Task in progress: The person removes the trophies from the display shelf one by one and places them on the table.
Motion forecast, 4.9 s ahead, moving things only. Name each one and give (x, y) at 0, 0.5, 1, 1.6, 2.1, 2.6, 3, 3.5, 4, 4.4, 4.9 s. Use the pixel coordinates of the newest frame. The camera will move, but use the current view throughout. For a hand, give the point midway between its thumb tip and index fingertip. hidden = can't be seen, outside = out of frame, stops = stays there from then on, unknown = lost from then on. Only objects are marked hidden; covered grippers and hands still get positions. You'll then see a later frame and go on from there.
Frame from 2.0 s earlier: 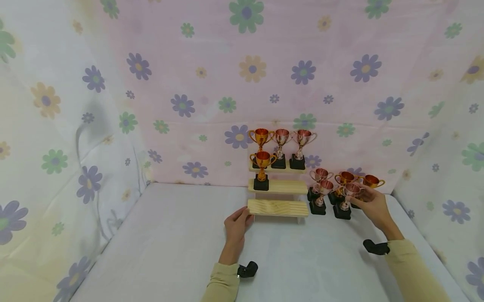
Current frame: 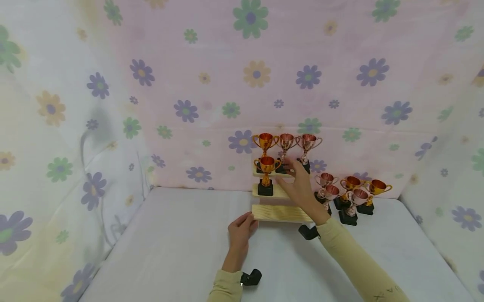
gold trophy with black base: (266, 176) (266, 175) (268, 177) (286, 192) (322, 220) (375, 227) (385, 218) (380, 213) stops
right hand: (274, 167) (261, 163) (261, 166) (282, 185) (321, 213) (370, 218) (382, 206) (377, 202) (378, 202) (378, 203) (379, 206)

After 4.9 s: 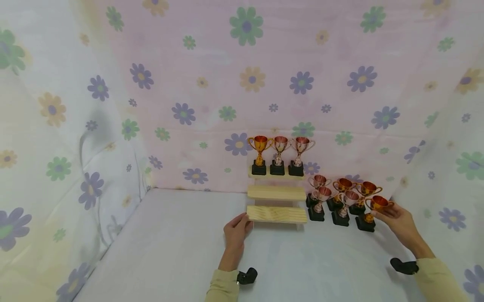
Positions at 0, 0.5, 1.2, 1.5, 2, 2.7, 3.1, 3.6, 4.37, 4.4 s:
gold trophy with black base: (259, 155) (259, 155) (259, 155) (259, 155) (259, 155) (259, 156) (250, 162) (234, 171) (228, 185) (229, 185)
left hand: (242, 215) (239, 218) (234, 186) (238, 159) (254, 144) (257, 143) (247, 149) (230, 161) (224, 174) (225, 174)
right hand: (369, 208) (354, 242) (305, 217) stops

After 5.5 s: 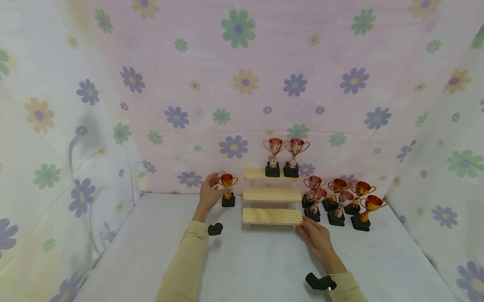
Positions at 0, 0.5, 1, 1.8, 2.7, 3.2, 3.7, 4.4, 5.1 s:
rose-pink trophy with black base: (274, 158) (274, 158) (274, 158) (274, 158) (272, 162) (260, 185) (238, 198) (206, 192) (205, 193)
left hand: (220, 180) (219, 172) (251, 174) (269, 149) (269, 149) (256, 174) (232, 187) (198, 183) (198, 182)

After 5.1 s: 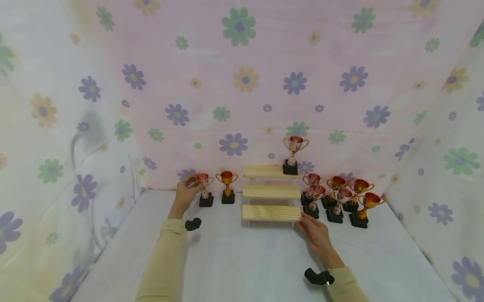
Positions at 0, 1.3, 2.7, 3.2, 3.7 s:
left hand: (198, 179) (188, 195) (282, 144) (283, 143) unknown

